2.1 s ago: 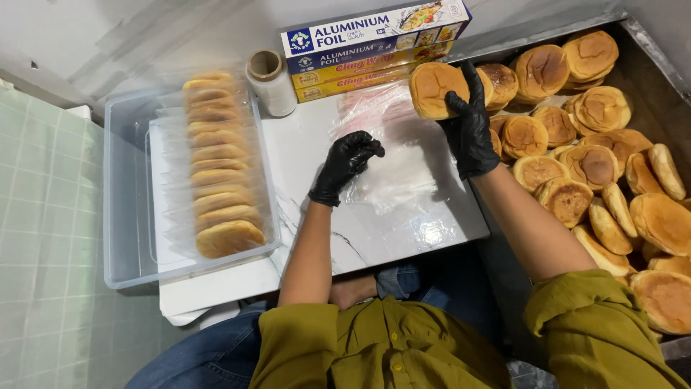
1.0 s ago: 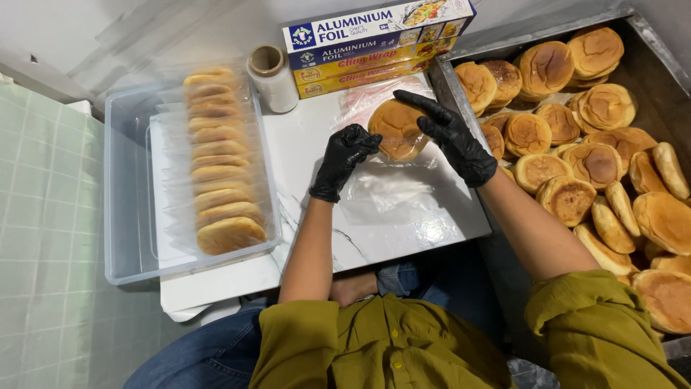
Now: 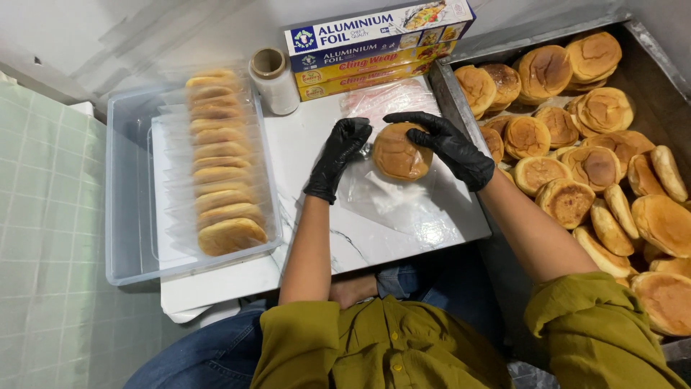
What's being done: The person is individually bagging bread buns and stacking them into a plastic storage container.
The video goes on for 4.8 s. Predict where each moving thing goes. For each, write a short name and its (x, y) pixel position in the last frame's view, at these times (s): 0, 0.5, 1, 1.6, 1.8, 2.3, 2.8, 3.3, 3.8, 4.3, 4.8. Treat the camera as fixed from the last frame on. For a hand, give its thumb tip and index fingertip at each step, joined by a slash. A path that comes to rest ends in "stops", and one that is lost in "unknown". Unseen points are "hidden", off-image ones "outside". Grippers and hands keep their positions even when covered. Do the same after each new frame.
round golden bread bun: (402, 152) (396, 139) (397, 150) (394, 154) (393, 149) (398, 161) (390, 154) (384, 145) (385, 144) (389, 153) (387, 141)
clear plastic bag: (399, 178) (394, 159) (394, 163) (392, 163) (391, 159) (396, 165) (390, 147) (384, 141) (385, 139) (388, 144) (385, 126)
left hand: (373, 131)/(365, 124) (385, 149)/(381, 133) (386, 144)/(379, 126) (384, 144)/(375, 121) (388, 162)/(383, 137) (393, 162)/(388, 138) (384, 156)/(378, 132) (380, 148)/(372, 123) (383, 146)/(373, 119) (380, 141)/(376, 117) (365, 127)/(363, 109)
right hand: (403, 132)/(393, 118) (406, 125)/(404, 100) (408, 120)/(404, 111) (395, 139)/(400, 113) (399, 130)/(407, 113) (412, 121)/(416, 112) (431, 107)/(436, 78) (418, 118)/(419, 108) (418, 118)/(418, 118) (418, 119)/(416, 116) (396, 142)/(402, 128)

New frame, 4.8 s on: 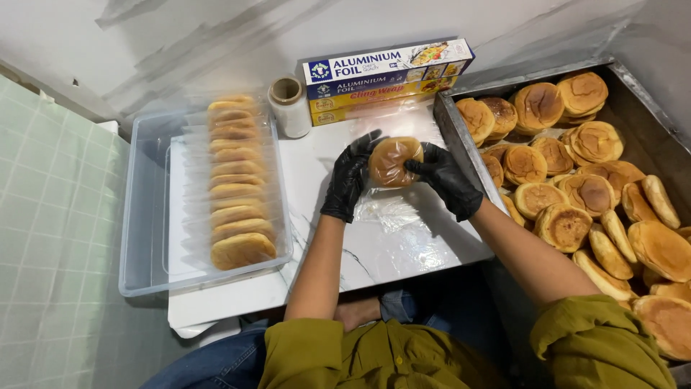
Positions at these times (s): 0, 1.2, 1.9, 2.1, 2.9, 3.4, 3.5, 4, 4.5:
round golden bread bun: (395, 162) (403, 151) (405, 162) (404, 158) (377, 149) (378, 151) (380, 153) (383, 153) (397, 161)
clear plastic bag: (394, 148) (399, 134) (398, 145) (397, 141) (376, 131) (377, 134) (378, 136) (382, 135) (396, 143)
left hand: (375, 149)/(373, 133) (390, 165)/(385, 150) (404, 174)/(396, 157) (397, 170)/(389, 153) (373, 159)/(364, 143) (371, 160)/(365, 144) (375, 162)/(368, 144) (381, 162)/(370, 144) (396, 166)/(384, 149)
right hand: (404, 163)/(410, 151) (416, 143)/(421, 137) (429, 137)/(431, 133) (431, 135)/(434, 131) (423, 155)/(418, 152) (439, 139)/(437, 137) (436, 140)/(434, 130) (432, 142)/(429, 131) (428, 137)/(430, 137)

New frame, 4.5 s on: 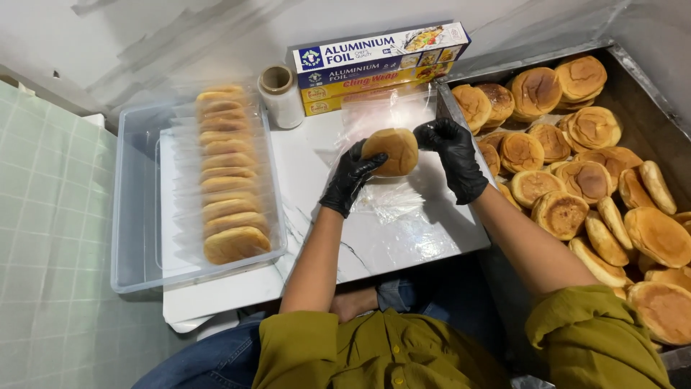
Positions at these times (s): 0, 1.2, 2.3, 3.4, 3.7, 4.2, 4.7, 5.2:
round golden bread bun: (390, 152) (400, 147) (389, 159) (386, 155) (383, 152) (381, 148) (374, 141) (379, 146)
clear plastic bag: (389, 134) (398, 131) (391, 142) (389, 139) (387, 135) (382, 131) (372, 122) (379, 127)
left hand: (389, 157)/(377, 140) (379, 166)/(372, 140) (387, 163)/(378, 143) (384, 161)/(375, 140) (381, 159)/(372, 138) (379, 154)/(367, 136) (373, 146)/(359, 132) (376, 151)/(363, 136)
right hand: (421, 127)/(423, 127) (408, 144)/(417, 140) (424, 123)/(422, 120) (421, 127)/(421, 126) (420, 130)/(421, 126) (411, 141)/(411, 136) (406, 162)/(405, 156) (409, 137)/(413, 132)

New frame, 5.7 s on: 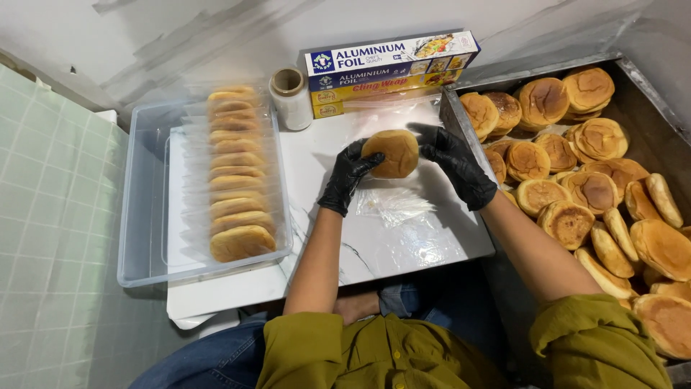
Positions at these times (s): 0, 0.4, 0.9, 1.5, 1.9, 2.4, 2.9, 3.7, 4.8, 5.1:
round golden bread bun: (391, 155) (397, 157) (411, 151) (398, 164) (397, 162) (392, 151) (395, 141) (394, 151) (397, 155) (398, 156)
clear plastic bag: (392, 137) (400, 141) (414, 137) (399, 156) (397, 153) (392, 145) (395, 139) (396, 149) (398, 153) (398, 154)
left hand: (387, 158)/(375, 141) (393, 164)/(384, 143) (387, 169)/(384, 164) (386, 149)/(381, 134) (371, 141)/(373, 131) (368, 136)/(360, 134) (367, 138)/(362, 134) (360, 133)/(351, 123) (354, 135)/(358, 121) (356, 139)/(354, 123)
right hand: (417, 145)/(415, 126) (415, 155)/(402, 132) (417, 146)/(419, 121) (425, 139)/(419, 130) (420, 153)/(413, 134) (430, 133)/(432, 127) (434, 132)/(433, 129) (436, 129)/(453, 100) (441, 128)/(439, 118) (441, 129)/(437, 119)

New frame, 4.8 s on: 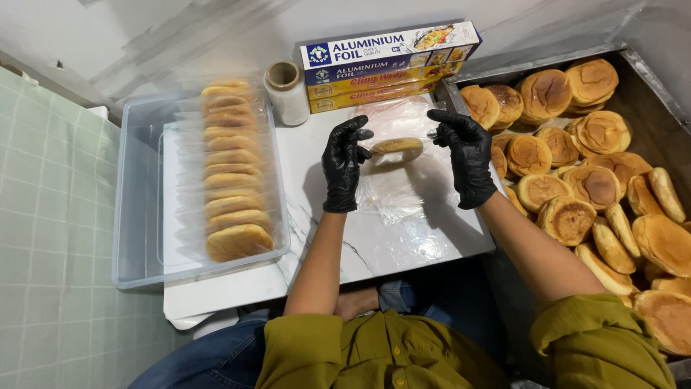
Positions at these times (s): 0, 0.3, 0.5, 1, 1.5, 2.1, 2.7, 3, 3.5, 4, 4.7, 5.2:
round golden bread bun: (395, 151) (396, 152) (395, 152) (395, 152) (395, 153) (396, 160) (396, 155) (393, 153) (393, 156) (402, 169) (393, 160) (397, 169)
clear plastic bag: (396, 149) (396, 150) (395, 149) (396, 150) (395, 150) (396, 153) (396, 149) (393, 147) (393, 151) (400, 163) (393, 157) (395, 165)
left hand: (351, 131)/(355, 116) (353, 135)/(351, 118) (353, 131)/(348, 108) (353, 138)/(365, 128) (362, 133)/(364, 127) (373, 137)/(366, 134) (376, 137)/(366, 129) (373, 134)/(366, 130) (370, 134)/(368, 130) (382, 150)/(368, 140) (386, 157)/(372, 139) (387, 164)/(374, 145)
right hand: (439, 123)/(438, 113) (439, 124)/(436, 113) (440, 123)/(437, 111) (438, 123)/(437, 113) (438, 122)/(436, 111) (441, 120)/(437, 118) (427, 130)/(427, 115) (428, 129)/(428, 119) (434, 127)/(432, 128) (435, 127)/(433, 134) (429, 126)/(431, 122) (406, 153)/(406, 127)

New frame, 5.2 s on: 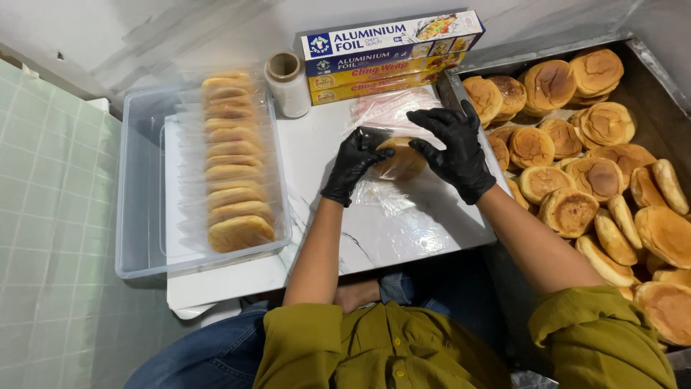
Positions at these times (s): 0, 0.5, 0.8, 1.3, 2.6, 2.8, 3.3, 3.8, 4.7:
round golden bread bun: (399, 159) (398, 154) (396, 152) (397, 160) (393, 152) (390, 148) (384, 140) (382, 138) (380, 136)
clear plastic bag: (397, 156) (397, 151) (396, 149) (397, 155) (393, 149) (391, 145) (383, 138) (382, 134) (379, 134)
left hand: (390, 155)/(377, 135) (397, 159)/(388, 127) (395, 158)/(389, 132) (391, 153)/(383, 129) (386, 144)/(372, 123) (381, 140)/(366, 122) (371, 133)/(357, 116) (367, 131)/(353, 114) (365, 130)/(351, 113)
right hand: (408, 143)/(409, 116) (411, 151)/(411, 135) (406, 150)/(409, 135) (413, 142)/(419, 132) (424, 128)/(427, 122) (417, 130)/(423, 113) (410, 136)/(417, 136) (435, 119)/(430, 122) (421, 128)/(423, 122)

